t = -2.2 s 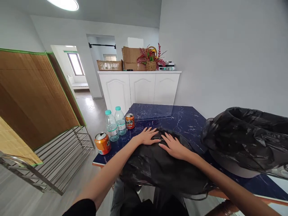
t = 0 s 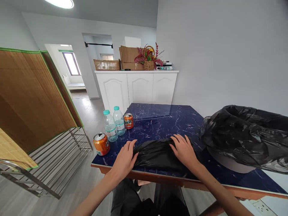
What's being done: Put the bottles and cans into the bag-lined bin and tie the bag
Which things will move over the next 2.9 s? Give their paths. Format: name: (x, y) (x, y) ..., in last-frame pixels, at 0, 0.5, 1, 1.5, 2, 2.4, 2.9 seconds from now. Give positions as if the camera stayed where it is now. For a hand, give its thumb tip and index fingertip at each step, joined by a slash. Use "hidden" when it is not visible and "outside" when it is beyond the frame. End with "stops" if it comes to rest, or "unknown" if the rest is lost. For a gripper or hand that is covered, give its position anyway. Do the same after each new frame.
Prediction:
spare black plastic bag: (160, 156) (159, 154) (171, 157) (175, 154) (176, 155) (175, 150) (178, 144)
left hand: (136, 152)/(138, 142) (143, 170)/(147, 151) (134, 166)/(146, 164) (169, 167)/(173, 155) (167, 178)/(170, 155) (165, 148)/(165, 146) (177, 153)/(183, 142)
right hand: (171, 143)/(169, 138) (167, 149)/(165, 140) (151, 191)/(147, 153) (178, 143)/(185, 133) (172, 178)/(171, 152) (187, 150)/(180, 145) (186, 144)/(183, 138)

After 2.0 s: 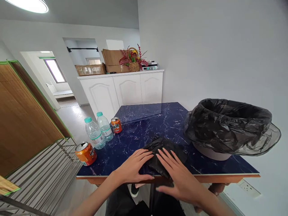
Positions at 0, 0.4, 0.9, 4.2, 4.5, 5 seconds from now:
spare black plastic bag: (161, 156) (159, 151) (163, 139) hidden hidden hidden
mauve waste bin: (216, 146) (216, 146) (216, 146) hidden (142, 125) (148, 131)
black bin liner bag: (230, 126) (230, 126) (230, 126) hidden (140, 118) (149, 125)
left hand: (153, 181)/(155, 157) (150, 151)/(151, 149) (163, 153)/(168, 141) (130, 153)/(132, 140) (130, 154)/(132, 141) (131, 154)/(133, 142)
right hand: (158, 180)/(156, 154) (171, 150)/(165, 145) (171, 143)/(169, 137) unknown

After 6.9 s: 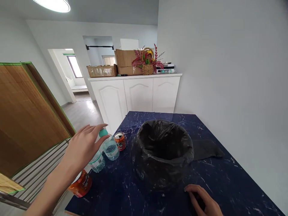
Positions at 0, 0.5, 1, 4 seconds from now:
clear bottle with teal cap: (109, 146) (130, 143) (154, 140) (149, 145)

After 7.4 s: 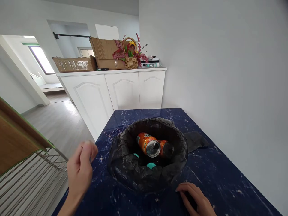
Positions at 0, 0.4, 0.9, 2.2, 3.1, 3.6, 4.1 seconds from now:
black bin liner bag: (148, 157) (148, 157) (148, 157) (153, 128) (152, 105) (150, 86) outside
left hand: (94, 145)/(97, 156) (108, 185)/(99, 198) (107, 184)/(97, 197) (112, 88)/(106, 83) unknown
right hand: (181, 193)/(177, 192) (181, 193)/(176, 191) (180, 192)/(176, 191) (193, 92)/(199, 95) (196, 64)/(202, 71) (200, 17)/(209, 20) unknown

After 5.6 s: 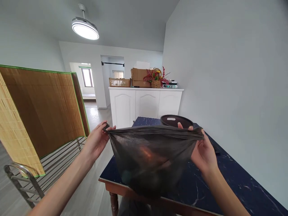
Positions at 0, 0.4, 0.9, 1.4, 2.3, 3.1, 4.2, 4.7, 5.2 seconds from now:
black bin liner bag: (152, 157) (153, 174) (150, 176) (147, 173) (142, 176) (138, 147) (136, 161) (137, 158) (138, 158)
left hand: (107, 124)/(107, 121) (134, 145)/(134, 142) (141, 173)/(140, 147) (136, 139)/(139, 137) (140, 155)/(138, 155) (127, 112)/(128, 112) (125, 123)/(123, 123) (130, 124)/(129, 128) unknown
right hand: (202, 127)/(193, 130) (186, 140)/(187, 153) (159, 159)/(157, 163) (153, 151)/(154, 137) (142, 147)/(135, 141) (165, 124)/(164, 124) (154, 149)/(151, 146) (149, 124)/(148, 131) (140, 123)/(140, 126)

